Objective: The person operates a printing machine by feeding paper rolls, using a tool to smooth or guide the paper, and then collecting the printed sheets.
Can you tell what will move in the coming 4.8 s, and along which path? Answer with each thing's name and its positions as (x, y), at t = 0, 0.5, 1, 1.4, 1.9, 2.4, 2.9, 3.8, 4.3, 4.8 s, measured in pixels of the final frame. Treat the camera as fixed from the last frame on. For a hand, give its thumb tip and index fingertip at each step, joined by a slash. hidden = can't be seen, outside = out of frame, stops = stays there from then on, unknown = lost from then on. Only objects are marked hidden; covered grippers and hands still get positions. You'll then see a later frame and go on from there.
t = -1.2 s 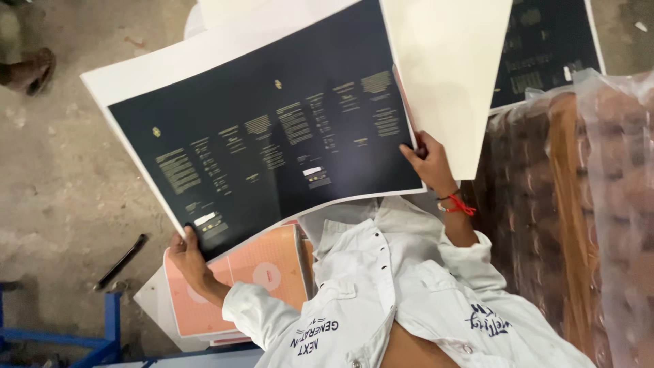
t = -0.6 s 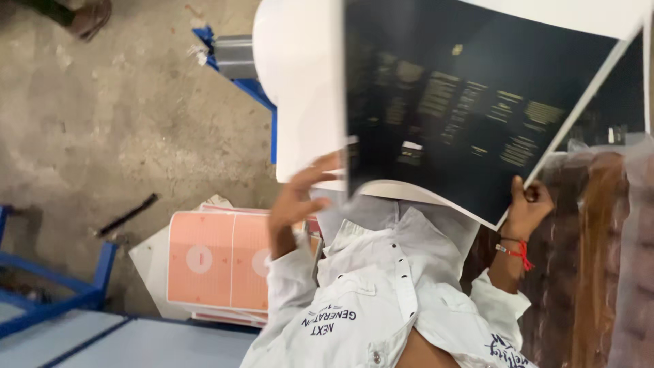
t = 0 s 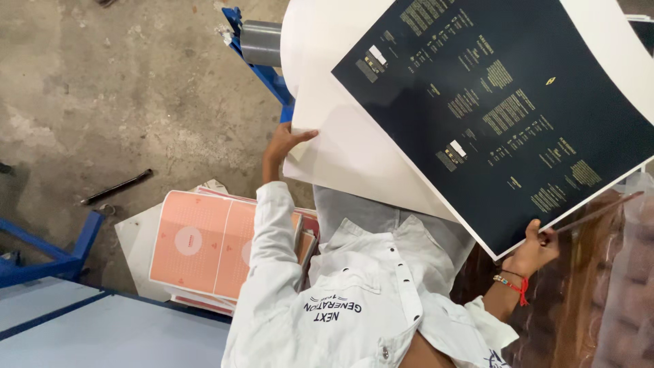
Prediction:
black printed sheet with gold text: (496, 112) (553, 136) (513, 171) (506, 180) (547, 150) (569, 164) (547, 161) (613, 179) (618, 191) (613, 141)
stack of large white sheets: (358, 128) (360, 110) (349, 121) (354, 138) (364, 130) (296, 108) (248, 172) (363, 121) (379, 133) (411, 127)
long dark red tool: (588, 213) (619, 236) (611, 242) (584, 220) (614, 230) (639, 252) (614, 241) outside hidden hidden
left hand: (315, 135)/(311, 130) (280, 116)/(276, 112) (275, 126)/(256, 110) (280, 149)/(270, 145) (292, 147)/(288, 143) (183, 116)/(181, 129) (215, 183)/(189, 184) (448, 217)/(445, 203) (354, 156)/(339, 134) (290, 140)/(267, 138)
right hand: (534, 220)/(539, 226) (563, 222)/(568, 225) (546, 230)/(548, 239) (534, 216)/(539, 209) (554, 214)/(591, 217) (596, 220)/(620, 219) (580, 213)/(590, 206) outside outside outside

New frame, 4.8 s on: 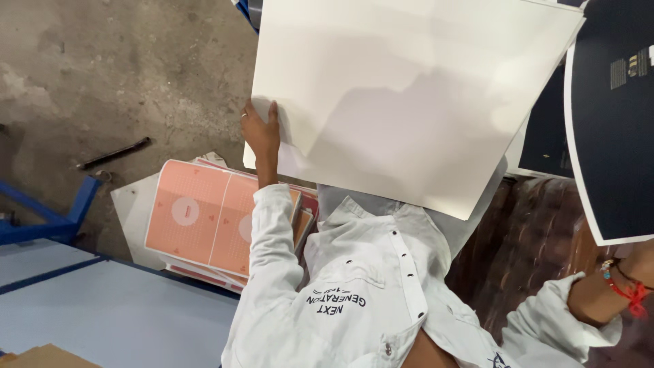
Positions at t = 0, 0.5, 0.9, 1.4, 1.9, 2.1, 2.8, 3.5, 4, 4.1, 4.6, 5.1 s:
black printed sheet with gold text: (615, 118) (621, 108) (614, 114) (602, 160) (601, 137) (605, 142) (597, 165) (640, 147) (612, 120) (587, 96) (319, 46) (95, 201)
stack of large white sheets: (404, 97) (413, 93) (419, 95) (403, 92) (426, 100) (416, 102) (398, 98) (395, 101) (376, 104) stops
long dark red tool: hidden hidden hidden hidden hidden hidden (641, 220) outside outside outside (472, 143) (414, 105)
left hand: (275, 103)/(251, 99) (293, 103)/(259, 97) (280, 107)/(258, 100) (350, 157)/(355, 128) (282, 128)/(278, 112) (272, 124)/(268, 115) (351, 206)/(348, 195) (279, 136)/(262, 120) (360, 116)/(443, 84) (351, 76)/(404, 42) (259, 113)/(256, 105) (50, 346)/(56, 328)
right hand: (653, 193)/outside (650, 189)/(653, 193) (647, 188)/(643, 190) (633, 184)/(624, 186) (628, 181)/(631, 173) (629, 204)/(629, 206) (615, 185)/(625, 192) (642, 213)/outside outside (622, 198)/(646, 198) (448, 157)/(447, 160) (398, 125)/(398, 131)

